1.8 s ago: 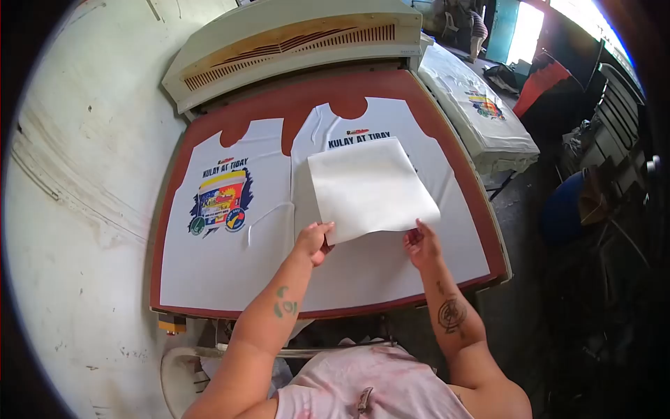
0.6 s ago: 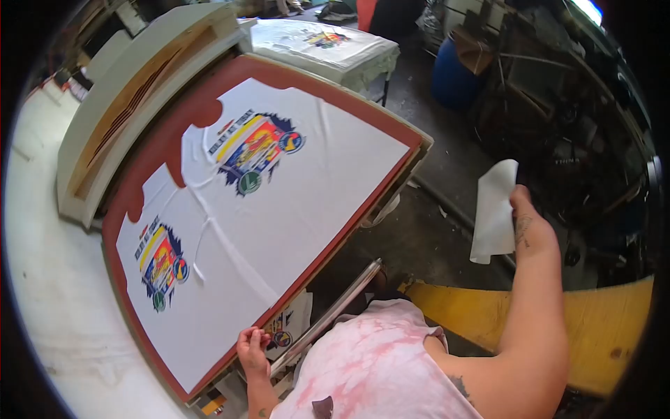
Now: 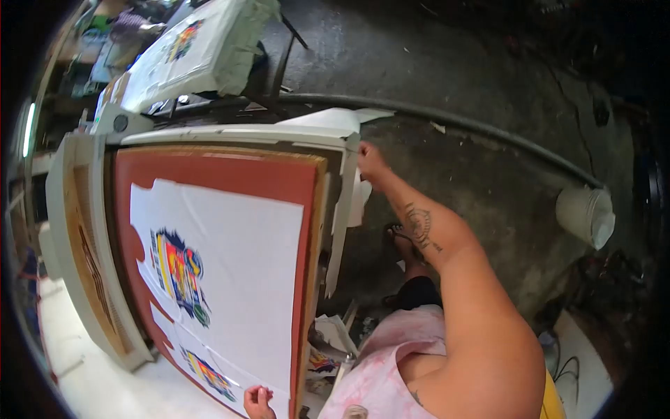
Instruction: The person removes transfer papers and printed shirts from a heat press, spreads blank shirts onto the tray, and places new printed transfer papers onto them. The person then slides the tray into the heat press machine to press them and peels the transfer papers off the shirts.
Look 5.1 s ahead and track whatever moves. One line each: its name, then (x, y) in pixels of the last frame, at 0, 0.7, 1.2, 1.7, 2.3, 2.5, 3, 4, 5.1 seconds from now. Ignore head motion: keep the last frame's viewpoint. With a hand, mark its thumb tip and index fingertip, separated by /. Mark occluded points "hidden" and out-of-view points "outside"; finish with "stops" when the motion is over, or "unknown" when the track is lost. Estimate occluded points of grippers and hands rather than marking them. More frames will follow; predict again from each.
printed white shirt panel: (215, 377) (215, 377) (215, 377) (227, 385) outside outside (163, 337) (178, 283) (197, 283)
left hand: (262, 390)/(262, 387) (269, 382)/(266, 381) outside outside outside outside outside (242, 397)/(243, 393) (281, 390)/(283, 393)
right hand: (351, 156)/(349, 152) (368, 181)/(376, 178) (417, 175)/(419, 168) (271, 389)/(270, 380) outside unknown

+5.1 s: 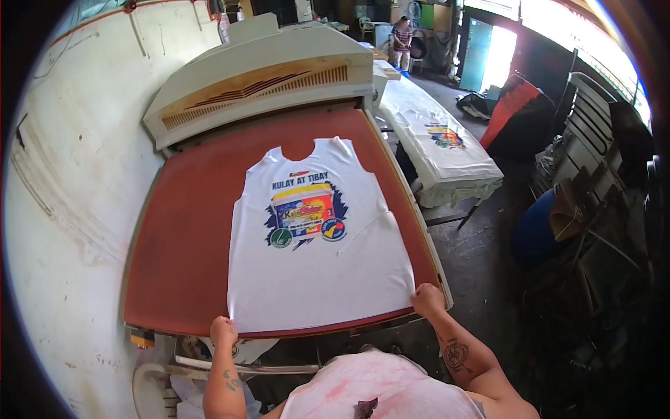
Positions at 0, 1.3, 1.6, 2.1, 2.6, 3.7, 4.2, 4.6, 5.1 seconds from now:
printed white shirt panel: (312, 233) (545, 242) (532, 217) (496, 157) (460, 83) (449, 152) (441, 145) stops
printed white shirt panel: (314, 239) (550, 241) (539, 213) (504, 154) (468, 83) (451, 153) hidden hidden hidden
left hand: (232, 322)/(228, 324) (502, 184)/(497, 182) (486, 173)/(482, 168) (469, 104)/(463, 101) (448, 43)/(444, 41) (441, 178)/(435, 176) (522, 273)/(519, 278) (570, 302)/(566, 303) (552, 369)/(545, 370)
right hand: (413, 297)/(418, 297) (616, 224)/(616, 220) (598, 196)/(597, 193) (557, 116)/(553, 112) (530, 69)/(526, 66) (502, 176)/(501, 175) (492, 221)/(491, 222) (465, 295)/(464, 296) (428, 348)/(423, 351)

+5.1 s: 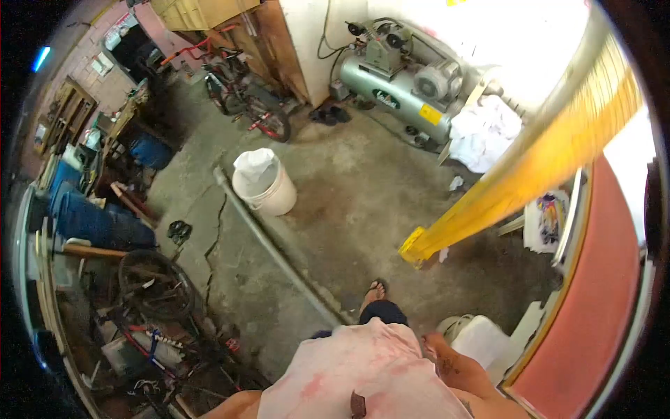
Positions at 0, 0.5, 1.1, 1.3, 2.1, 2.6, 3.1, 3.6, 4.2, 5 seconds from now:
blank white shirt panel: (485, 132) (485, 132) (485, 132) (493, 137) (514, 97) (552, 79) (621, 139) hidden (614, 209) (622, 200)
blank white shirt panel: hidden hidden hidden (500, 116) (523, 61) (562, 34) (630, 107) hidden (630, 182) (629, 183)
left hand: (278, 401)/(283, 394) (280, 222)/(293, 224) (336, 109)/(333, 111) (349, 111)/(345, 115) (499, 76)/(504, 77) (542, 27)/(548, 28) unknown
right hand: (422, 342)/(421, 336) (384, 202)/(386, 204) (469, 144)/(468, 148) (483, 137)/(483, 140) (505, 69)/(505, 73) (584, 81)/(586, 86) unknown

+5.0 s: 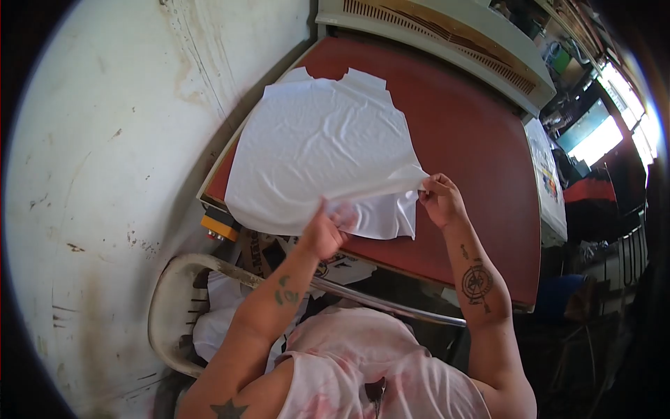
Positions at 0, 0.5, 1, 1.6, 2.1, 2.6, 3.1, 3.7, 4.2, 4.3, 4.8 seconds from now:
blank white shirt panel: (322, 149) (434, 170) (612, 228) (522, 186) (575, 160) (509, 191) (509, 219) (483, 214) (482, 195) stops
blank white shirt panel: (372, 218) (372, 218) (372, 218) (372, 218) (372, 218) (372, 218) (372, 218) (427, 210) (401, 207) (376, 210) (351, 197)
left hand: (321, 200)/(339, 202) (209, 166)/(224, 157) unknown
right hand: (429, 181)/(432, 180) (539, 200)/(536, 180) unknown

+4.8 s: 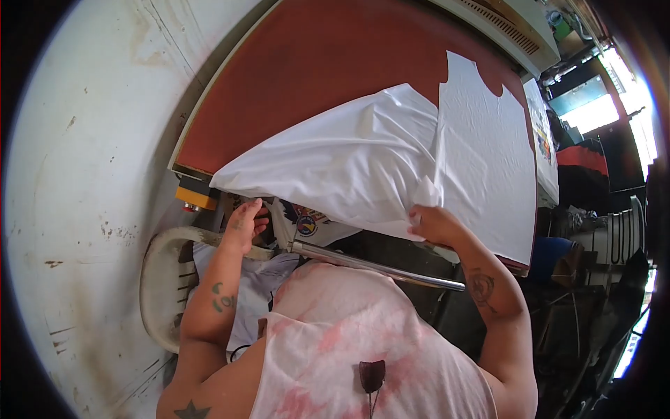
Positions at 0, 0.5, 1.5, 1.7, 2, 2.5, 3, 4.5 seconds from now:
blank white shirt panel: (345, 159) (327, 150) (271, 113) (278, 129) (315, 145) (340, 118) (357, 91) (349, 42)
left hand: (260, 201)/(262, 206) (235, 184)/(233, 174) (310, 211)/(310, 215) (293, 203)/(324, 221) (238, 149)/(254, 142) (158, 98)/(160, 86) (110, 93)/(114, 81) outside
right hand: (413, 230)/(416, 221) (446, 182)/(449, 184) (341, 180)/(322, 183) (362, 185)/(345, 178) (464, 196)/(436, 168) (535, 150)/(528, 131) (557, 132)/(552, 116) (527, 23)/(521, 11)

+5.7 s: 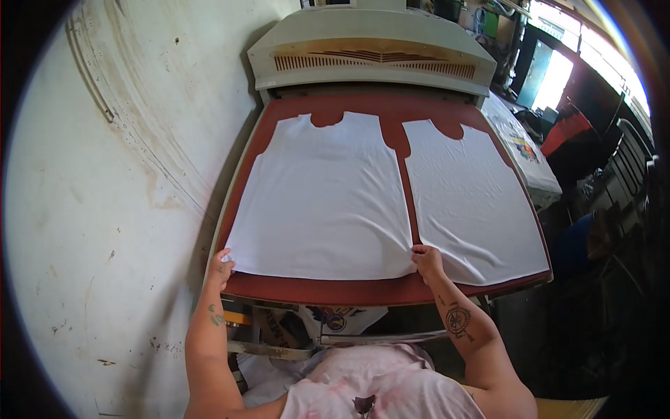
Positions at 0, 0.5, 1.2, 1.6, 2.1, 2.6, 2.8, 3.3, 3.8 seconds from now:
blank white shirt panel: (471, 201) (471, 201) (478, 206) (480, 207) (478, 210) (475, 209) (473, 209) (469, 228) (469, 228)
blank white shirt panel: (322, 199) (327, 213) stops
left hand: (234, 264)/(230, 249) (227, 286)/(225, 271) (432, 289)/(435, 280) (435, 283)/(434, 281) (432, 277)/(432, 275) (432, 280)/(433, 276) (433, 287)/(434, 282) (361, 327)/(359, 320) (348, 416)/(347, 415)
right hand: (412, 258)/(412, 250) (421, 278)/(424, 265) (451, 285)/(452, 285) (498, 288)/(498, 282) (499, 291)/(499, 287) (493, 294)/(492, 291) (488, 293)/(486, 290) (441, 355)/(435, 350) (379, 309)/(378, 309)

